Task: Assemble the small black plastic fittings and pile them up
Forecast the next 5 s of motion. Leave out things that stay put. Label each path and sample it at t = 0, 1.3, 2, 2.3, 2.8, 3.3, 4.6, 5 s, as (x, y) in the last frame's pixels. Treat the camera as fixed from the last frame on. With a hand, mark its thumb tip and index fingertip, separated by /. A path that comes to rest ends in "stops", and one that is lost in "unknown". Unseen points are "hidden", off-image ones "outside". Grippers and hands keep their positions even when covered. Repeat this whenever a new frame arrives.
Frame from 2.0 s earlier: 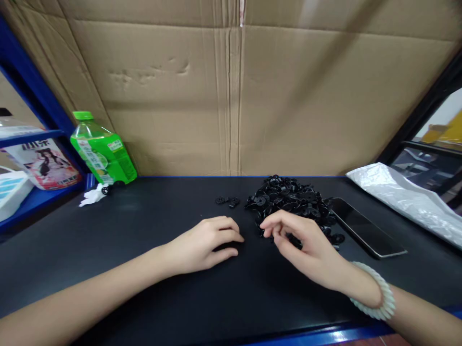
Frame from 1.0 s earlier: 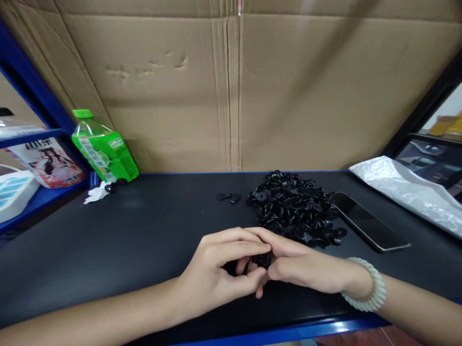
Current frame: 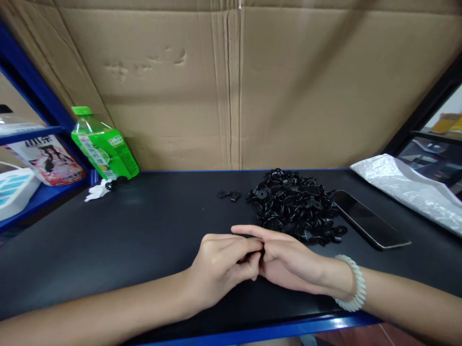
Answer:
black plastic fitting: (222, 194) hidden (246, 224) (252, 239) (260, 251) (264, 253) (260, 234) hidden
left hand: (256, 249)/(266, 253) (225, 209)/(228, 192) (239, 224)/(239, 225) (254, 249)/(259, 233) (262, 261)/(272, 246) (263, 264)/(274, 247) (242, 224)/(250, 220) (232, 215)/(239, 197)
right hand: (266, 263)/(235, 231) (304, 192)/(291, 169) (260, 240)/(253, 220) (256, 242)/(256, 241) (263, 266)/(242, 240) (262, 265)/(244, 243) (271, 253)/(245, 216) (302, 196)/(297, 168)

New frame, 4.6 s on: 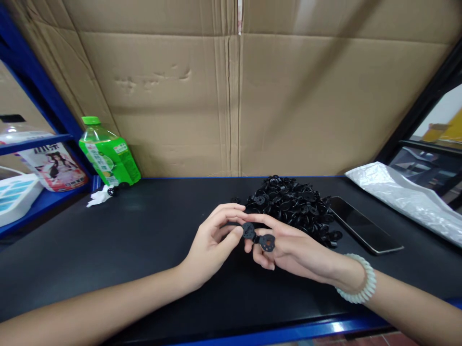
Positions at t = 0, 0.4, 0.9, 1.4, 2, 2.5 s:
black plastic fitting: (235, 201) (235, 201) (231, 227) (247, 236) (261, 257) (260, 242)
left hand: (241, 228)/(248, 224) (231, 220)/(237, 203) (235, 232)/(230, 234) (246, 240)/(253, 230) (261, 267)/(269, 255) (240, 235)/(253, 233)
right hand: (268, 256)/(243, 221) (297, 202)/(292, 175) (277, 277)/(250, 268) (266, 270)/(260, 244) (263, 276)/(240, 248) (262, 258)/(245, 233)

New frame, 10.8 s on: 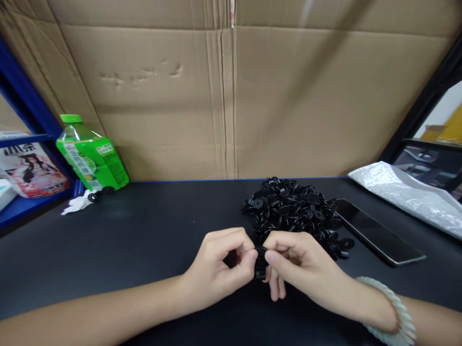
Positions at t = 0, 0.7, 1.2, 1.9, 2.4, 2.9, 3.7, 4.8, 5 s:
black plastic fitting: (261, 261) (219, 205) (216, 196) stops
black plastic fitting: hidden hidden hidden (261, 251) (261, 260) (257, 253) (220, 203) stops
left hand: (254, 250)/(246, 269) (219, 200)/(220, 208) (239, 235)/(250, 228) (257, 264)/(256, 254) (255, 245)/(246, 269) (251, 234)/(245, 256) (238, 225)/(242, 223) (256, 239)/(253, 239) (256, 242)/(259, 245)
right hand: (258, 257)/(267, 271) (286, 216)/(289, 233) (294, 196)/(293, 202) (263, 247)/(265, 254) (261, 258)/(262, 258) (264, 248)/(263, 254) (285, 216)/(289, 223) (265, 261)/(264, 243) (262, 257)/(258, 243)

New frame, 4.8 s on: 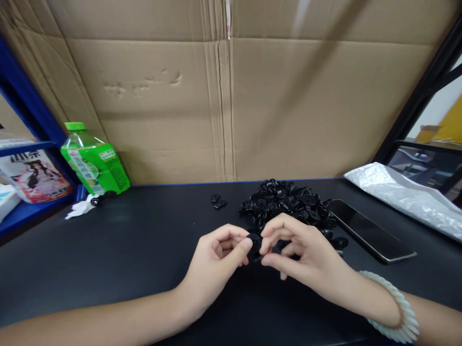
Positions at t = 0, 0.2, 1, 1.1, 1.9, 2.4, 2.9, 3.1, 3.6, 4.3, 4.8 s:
black plastic fitting: (254, 246) (256, 247) (259, 259) (259, 258) (220, 202) (202, 210) stops
black plastic fitting: hidden hidden hidden hidden hidden (250, 236) (246, 235) (250, 235) (263, 252) (259, 260) (213, 204)
left hand: (253, 239)/(250, 239) (253, 241)/(256, 245) (256, 247)/(260, 256) (255, 247)/(260, 255) (219, 199)/(221, 204) (244, 231)/(244, 227) (243, 226)/(244, 228) (246, 228)/(244, 230) (255, 243)/(261, 254) (256, 249)/(258, 263) (214, 197)/(216, 197)
right hand: (262, 259)/(261, 243) (259, 256)/(255, 242) (257, 254)/(267, 263) (258, 251)/(267, 262) (266, 241)/(262, 249) (279, 231)/(274, 242) (270, 242)/(272, 239) (266, 246)/(265, 232) (270, 245)/(259, 245) (260, 249)/(272, 264) (282, 222)/(276, 236)

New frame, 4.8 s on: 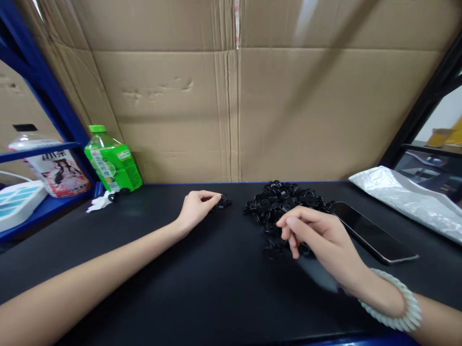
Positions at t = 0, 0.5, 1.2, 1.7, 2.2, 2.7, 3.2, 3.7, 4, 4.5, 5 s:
black plastic fitting: hidden hidden (268, 236) (265, 246) (267, 248) (236, 225) (226, 206) (216, 203) stops
black plastic fitting: hidden hidden hidden hidden hidden hidden hidden (268, 238) (260, 247) (260, 251) (259, 256)
left hand: (221, 195)/(223, 195) (265, 256)/(269, 254) (249, 234)/(250, 238) (258, 245)/(259, 242) (260, 245)/(263, 239) (236, 218)/(238, 218) (224, 213)/(228, 206) (255, 252)/(257, 240) (263, 265)/(262, 251) (257, 246)/(253, 245) (249, 251)/(250, 248)
right hand: (284, 217)/(278, 230) (300, 210)/(293, 223) (272, 235)/(276, 246) (264, 250)/(275, 255) (266, 244)/(273, 250) (270, 237)/(263, 249) (290, 219)/(284, 230) (283, 238)/(273, 242) (270, 252)/(257, 259) (267, 244)/(268, 249) (262, 244)/(256, 244)

